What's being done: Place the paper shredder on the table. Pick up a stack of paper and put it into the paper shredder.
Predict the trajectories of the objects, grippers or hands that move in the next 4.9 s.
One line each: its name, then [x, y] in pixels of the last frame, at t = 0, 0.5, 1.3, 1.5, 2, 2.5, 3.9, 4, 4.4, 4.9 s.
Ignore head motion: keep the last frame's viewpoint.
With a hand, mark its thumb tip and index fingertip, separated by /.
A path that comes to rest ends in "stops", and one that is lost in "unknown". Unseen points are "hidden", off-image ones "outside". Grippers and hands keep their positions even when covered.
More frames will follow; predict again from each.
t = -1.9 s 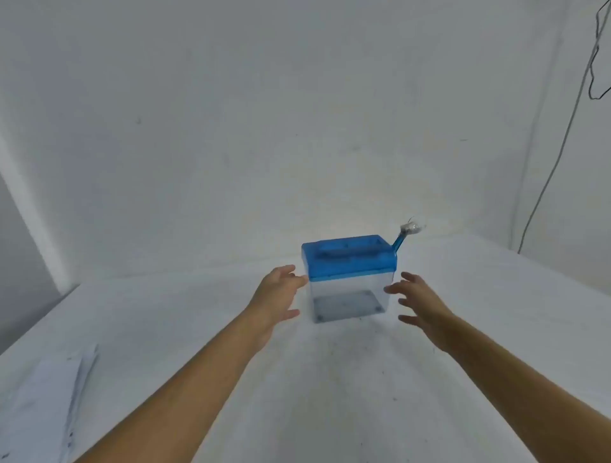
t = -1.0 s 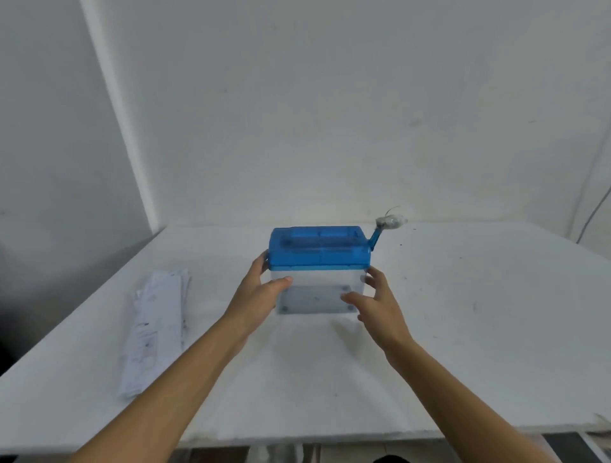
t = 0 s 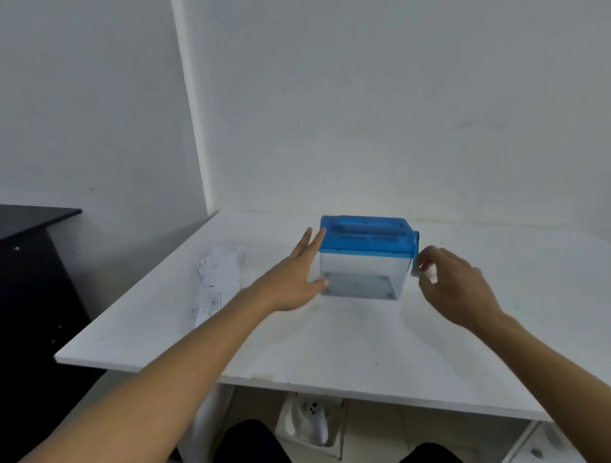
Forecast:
stack of white paper strips: [220, 282] [220, 282] [228, 301] [239, 301] [257, 296] [259, 275] [219, 295] [228, 293] [232, 298] [241, 298]
left hand: [326, 279]/[321, 227] [196, 289]/[193, 287] [214, 298]/[197, 294] [207, 296]/[195, 295] [208, 295]/[194, 284] [236, 236]/[248, 261] [216, 275]/[213, 283] [224, 275]/[223, 282] [234, 274]/[234, 289] [237, 282]/[231, 294]
right hand: [420, 273]/[419, 265] [277, 307]/[276, 303] [227, 307]/[237, 304] [242, 297]/[245, 302] [263, 286]/[265, 285] [256, 252]/[252, 261] [259, 292]/[262, 274] [244, 284]/[248, 278] [240, 281]/[248, 292] [250, 278]/[257, 275]

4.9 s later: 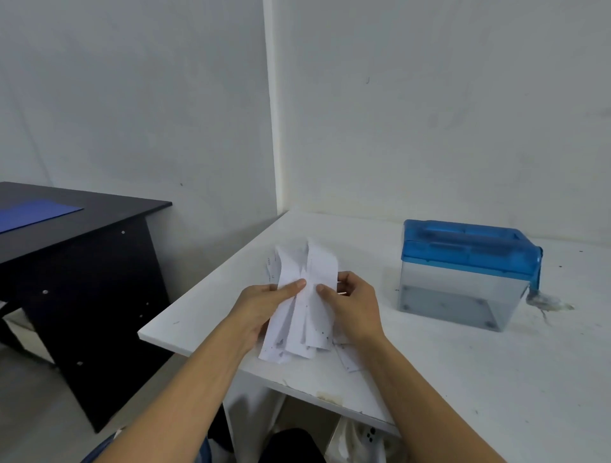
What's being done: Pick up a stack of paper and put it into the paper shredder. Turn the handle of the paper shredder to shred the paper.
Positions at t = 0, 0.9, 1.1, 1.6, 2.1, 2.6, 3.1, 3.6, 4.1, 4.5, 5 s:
stack of white paper strips: [307, 301] [326, 276] [319, 236] [390, 220] [466, 161] [448, 190] [447, 206] [443, 211] [436, 213] stops
left hand: [307, 283]/[298, 294] [314, 225]/[328, 218] [323, 204]/[326, 190] [386, 176]/[404, 171] [471, 137]/[486, 141] [457, 175]/[466, 178] [441, 206]/[443, 198] [429, 212]/[431, 211] [424, 215]/[428, 214] [421, 216]/[423, 222] [425, 218]/[415, 230]
right hand: [320, 280]/[327, 278] [324, 277]/[342, 223] [328, 272]/[326, 266] [390, 245]/[379, 238] [455, 192]/[452, 186] [445, 218]/[443, 221] [449, 216]/[452, 224] [446, 208]/[455, 206] [547, 297]/[531, 305] [554, 266]/[571, 302] [560, 187]/[566, 225]

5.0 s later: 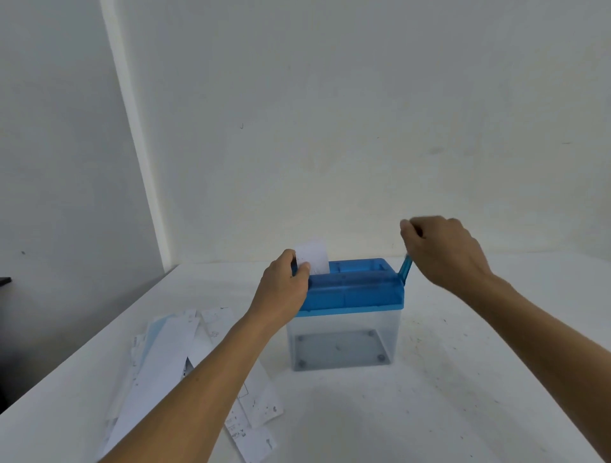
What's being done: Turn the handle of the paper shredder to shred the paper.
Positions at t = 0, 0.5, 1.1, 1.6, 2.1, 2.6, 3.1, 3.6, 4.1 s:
blue and clear hand-crank paper shredder: [345, 313] [346, 312] [343, 317] [350, 328] [349, 324] [356, 337] [357, 339] [359, 337] [361, 343]
stack of white paper strips: [312, 259] [312, 260] [315, 265] [318, 270] [319, 269] [325, 275] [329, 268] [334, 246] [335, 256]
left hand: [303, 261]/[296, 275] [338, 261]/[315, 267] [353, 275]/[322, 273] [350, 293]/[328, 273] [348, 301]/[316, 265] [355, 309]/[322, 268] [351, 312]/[322, 271] [353, 309]/[317, 270] [353, 311]/[326, 274]
right hand: [405, 219]/[417, 253] [383, 268]/[386, 286] [412, 297]/[429, 340] [402, 224]/[410, 257] [410, 301]/[407, 321] [422, 328]/[459, 360] [410, 215]/[421, 242] [420, 314]/[417, 346] [434, 280]/[445, 298]

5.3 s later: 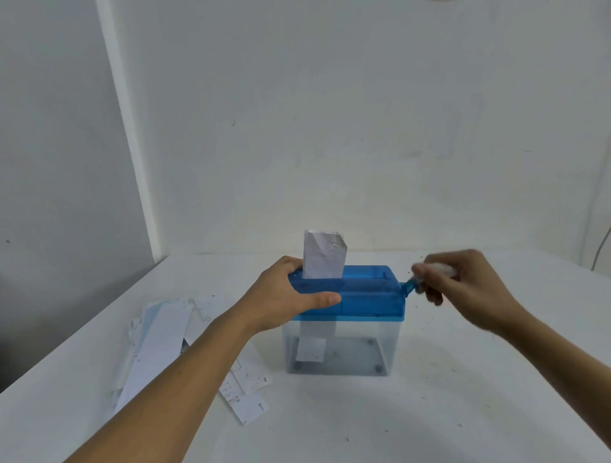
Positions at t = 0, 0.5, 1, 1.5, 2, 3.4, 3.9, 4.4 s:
stack of white paper strips: [324, 260] [324, 266] [320, 336] [322, 345] stops
left hand: [339, 295]/[313, 265] [341, 297]/[310, 263] [342, 298]/[313, 267] [340, 301]/[322, 263] [341, 300]/[321, 263] [343, 298]/[320, 264] [244, 325]/[249, 295] [182, 366]/[148, 335]
right hand: [412, 266]/[417, 290] [388, 278]/[390, 296] [413, 341]/[424, 355] [400, 239]/[407, 244] [403, 302]/[396, 317] [406, 282]/[395, 293] [336, 233]/[340, 237] [182, 348]/[199, 335]

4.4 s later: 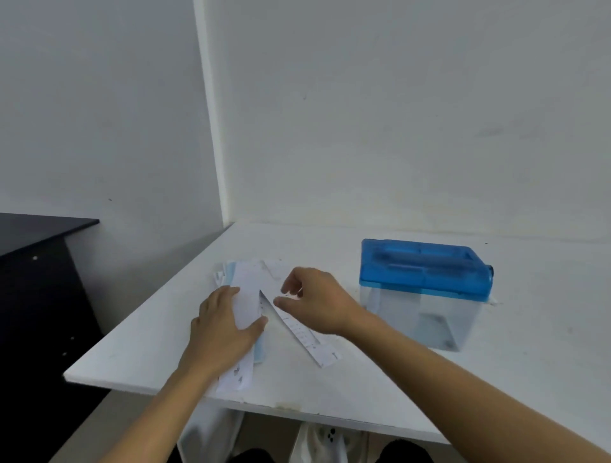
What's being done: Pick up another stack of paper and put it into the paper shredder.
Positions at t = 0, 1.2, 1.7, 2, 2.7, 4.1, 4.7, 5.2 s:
stack of white printed paper strips: [301, 329] [301, 308] [297, 315] [298, 304] [299, 328] [296, 265] [401, 220] [394, 230]
left hand: [266, 314]/[237, 285] [227, 284]/[226, 269] [219, 273]/[207, 241] [257, 288]/[265, 270] [286, 293]/[300, 290] [311, 217]/[316, 210] [402, 212]/[403, 214] [400, 234]/[402, 216]
right hand: [273, 297]/[284, 288] [309, 291]/[310, 285] [305, 305]/[302, 280] [308, 293]/[301, 259] [301, 287]/[297, 276] [310, 270]/[298, 281] [414, 221]/[419, 240] [415, 238]/[415, 248]

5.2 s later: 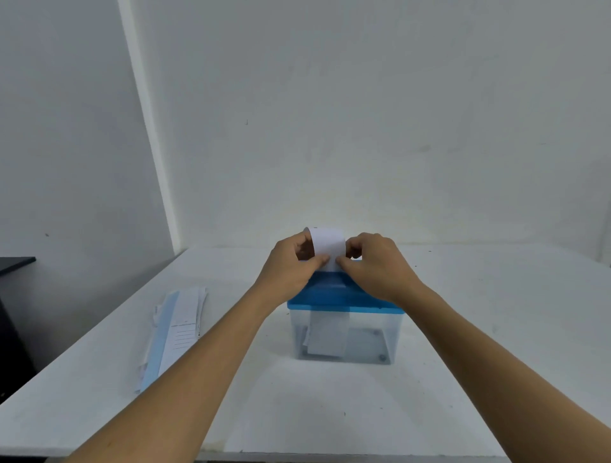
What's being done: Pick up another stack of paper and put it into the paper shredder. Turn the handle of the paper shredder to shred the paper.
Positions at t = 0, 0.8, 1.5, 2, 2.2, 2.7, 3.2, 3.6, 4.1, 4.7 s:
left hand: [326, 253]/[327, 236] [317, 257]/[319, 250] [316, 261]/[319, 252] [342, 259]/[324, 262] [343, 263]/[327, 257] [343, 261]/[327, 255] [357, 271]/[328, 261] [357, 273]/[327, 266] [357, 277]/[330, 261] [359, 273]/[328, 260]
right hand: [340, 256]/[340, 266] [335, 261]/[342, 270] [408, 317]/[400, 289] [409, 325]/[419, 342] [413, 326]/[433, 340] [410, 250]/[423, 242] [405, 298]/[396, 309] [410, 337]/[421, 353] [406, 245]/[417, 244] [414, 319]/[412, 339]

